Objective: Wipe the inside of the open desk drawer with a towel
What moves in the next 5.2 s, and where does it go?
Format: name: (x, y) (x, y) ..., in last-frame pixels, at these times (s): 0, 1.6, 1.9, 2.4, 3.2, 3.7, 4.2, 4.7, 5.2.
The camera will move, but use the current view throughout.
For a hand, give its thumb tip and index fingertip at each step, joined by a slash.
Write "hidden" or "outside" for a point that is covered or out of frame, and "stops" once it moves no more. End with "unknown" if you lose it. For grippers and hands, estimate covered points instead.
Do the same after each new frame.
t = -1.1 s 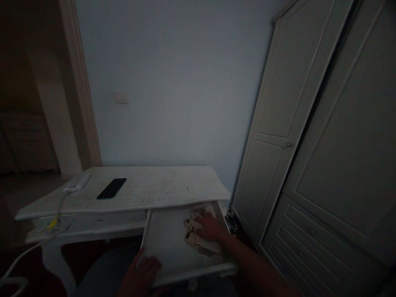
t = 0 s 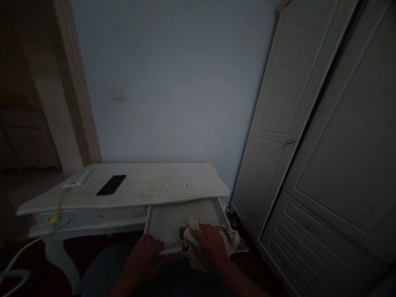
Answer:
beige patterned towel: (204, 243) (191, 253) (214, 251) (159, 253) (151, 247) (146, 253) (141, 258) (149, 220) (147, 258)
left hand: (166, 254)/(164, 252) (135, 266)/(145, 250) (136, 264)/(144, 251) (129, 271)/(142, 244) (146, 257)/(144, 235) unknown
right hand: (193, 244)/(191, 232) (188, 253)/(180, 246) (212, 248)/(201, 242) (139, 270)/(138, 261) (166, 259)/(169, 235) (182, 257)/(189, 248) (183, 261)/(194, 250) (179, 267)/(191, 255) (179, 268)/(191, 255)

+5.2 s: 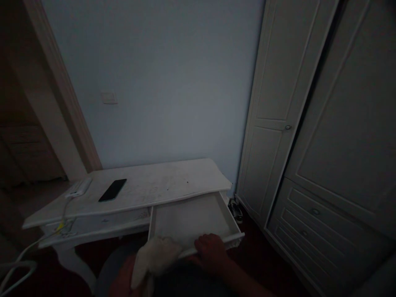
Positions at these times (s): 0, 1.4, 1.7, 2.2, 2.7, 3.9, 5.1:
beige patterned towel: (153, 257) (175, 256) (176, 258) (184, 256) (183, 257) (189, 235) (210, 247)
left hand: (142, 269)/(145, 254) (153, 272)/(163, 257) (155, 275)/(166, 250) (156, 267)/(172, 254) (157, 266)/(166, 263) unknown
right hand: (186, 264)/(197, 250) (161, 277)/(159, 261) (185, 269)/(180, 260) (162, 280)/(163, 255) (187, 260)/(186, 248) (201, 225)/(199, 225) (207, 270)/(206, 272)

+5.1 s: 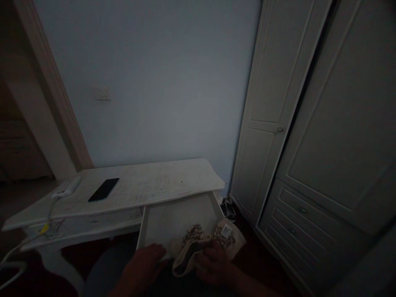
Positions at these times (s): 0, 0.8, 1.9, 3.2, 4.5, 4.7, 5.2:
beige patterned towel: (203, 246) (174, 257) (176, 248) (186, 213) (162, 229) (158, 231) (193, 214)
left hand: (162, 262)/(165, 258) (158, 265)/(165, 253) (149, 262)/(156, 252) (166, 262)/(167, 255) (171, 260)/(170, 256) (170, 259)/(170, 258) (170, 258)/(167, 260)
right hand: (200, 268)/(198, 271) (170, 274)/(168, 267) (184, 254)/(180, 250) (186, 223)/(182, 209) unknown

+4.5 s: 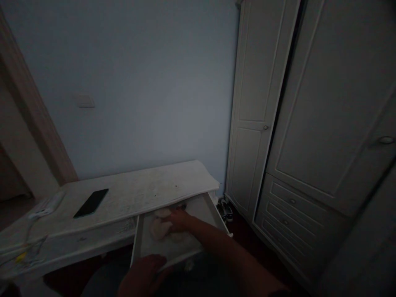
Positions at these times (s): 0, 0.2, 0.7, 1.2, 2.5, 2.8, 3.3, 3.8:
beige patterned towel: (157, 237) (153, 241) (189, 218) (151, 236) (152, 237) (172, 238) (180, 220) hidden

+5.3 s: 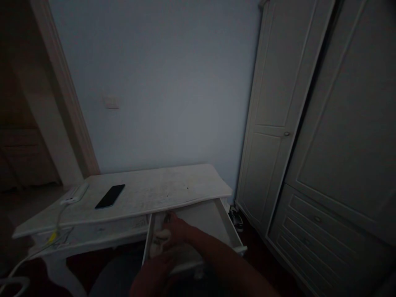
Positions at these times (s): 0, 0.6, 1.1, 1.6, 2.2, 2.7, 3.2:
beige patterned towel: (161, 237) (187, 215) (169, 253) (213, 236) (229, 228) (226, 224) (224, 221)
right hand: (164, 252)/(161, 230) (184, 214)/(187, 207) (168, 261)/(158, 255) (214, 235)/(206, 231) (229, 217)/(227, 207) unknown

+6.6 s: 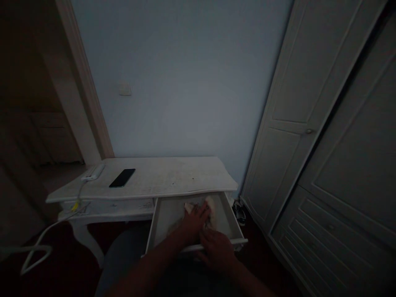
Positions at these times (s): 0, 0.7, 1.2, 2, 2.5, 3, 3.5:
beige patterned towel: (198, 216) (199, 219) (199, 221) (176, 218) (173, 226) (198, 220) (180, 219)

